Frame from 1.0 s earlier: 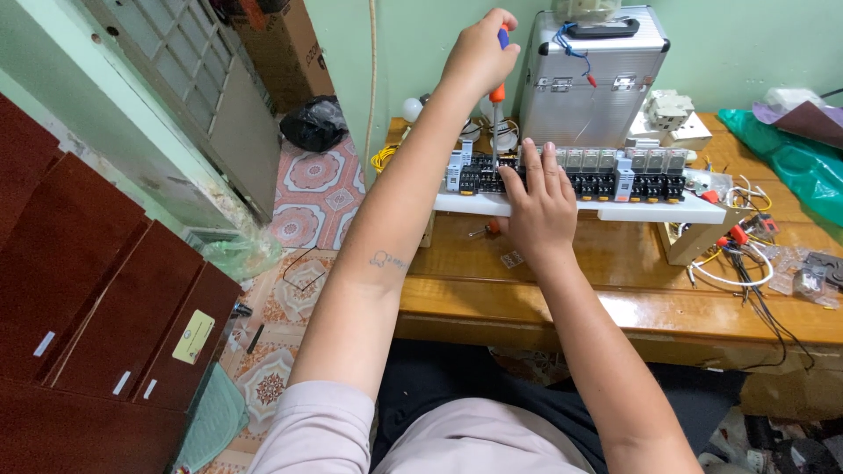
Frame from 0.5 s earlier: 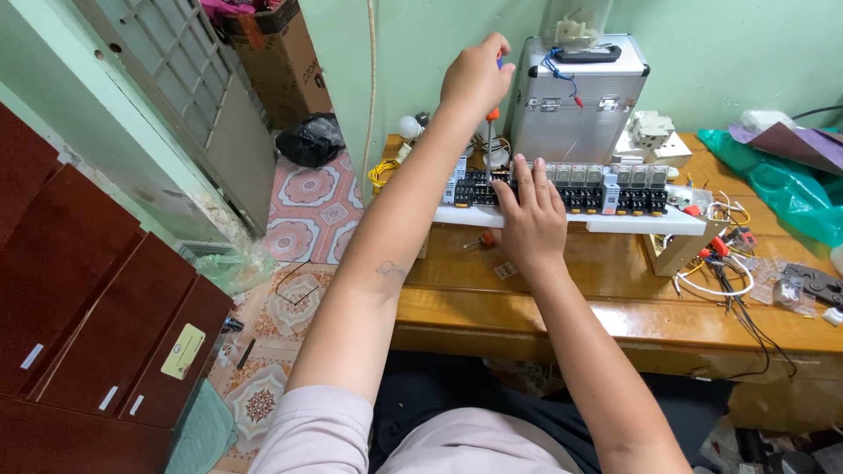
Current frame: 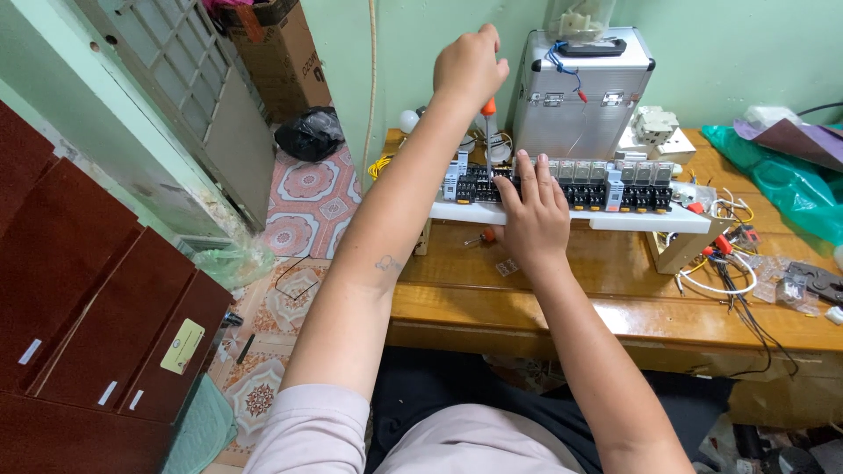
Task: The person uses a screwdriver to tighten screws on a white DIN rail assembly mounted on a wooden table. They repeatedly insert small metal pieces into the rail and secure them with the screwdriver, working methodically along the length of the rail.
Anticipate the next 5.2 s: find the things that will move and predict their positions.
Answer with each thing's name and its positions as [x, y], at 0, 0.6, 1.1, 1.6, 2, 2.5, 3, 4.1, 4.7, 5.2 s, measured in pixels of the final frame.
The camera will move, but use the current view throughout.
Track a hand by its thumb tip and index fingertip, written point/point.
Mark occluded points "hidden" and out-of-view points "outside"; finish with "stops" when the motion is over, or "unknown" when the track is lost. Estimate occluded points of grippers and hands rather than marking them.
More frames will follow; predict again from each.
large blue and orange screwdriver: [489, 107] [494, 109] [507, 110] [499, 109] [488, 107] [492, 104] [492, 105] stops
left hand: [499, 59]/[490, 50] [520, 62]/[491, 44] [541, 58]/[529, 57] [505, 54]/[517, 33] [511, 47]/[487, 46] [503, 76]/[503, 46] [509, 79]/[503, 43] [507, 82]/[502, 38] [505, 84]/[498, 39] [512, 82]/[509, 35]
right hand: [502, 217]/[498, 181] [503, 218]/[498, 182] [504, 215]/[498, 182] [503, 218]/[498, 182] [500, 222]/[498, 183] [497, 221]/[496, 181] [500, 221]/[498, 182] [506, 216]/[504, 181] [517, 245]/[522, 242] [512, 249]/[515, 246]

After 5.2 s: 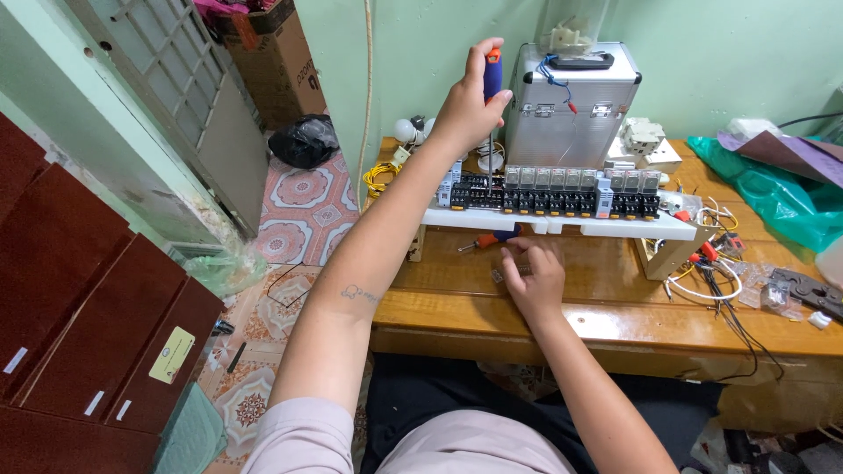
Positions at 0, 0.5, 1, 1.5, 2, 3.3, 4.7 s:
left hand: [505, 91]/[502, 46] [503, 92]/[499, 49] [509, 98]/[507, 51] [504, 82]/[508, 49] [511, 98]/[488, 46] [491, 267]/[494, 255] [500, 274]/[502, 267]
right hand: [506, 254]/[509, 250] [507, 253]/[508, 248] [501, 177]/[511, 161] [486, 156]/[494, 165] [502, 164]/[508, 179] [478, 158]/[483, 152] [488, 146]/[502, 138]

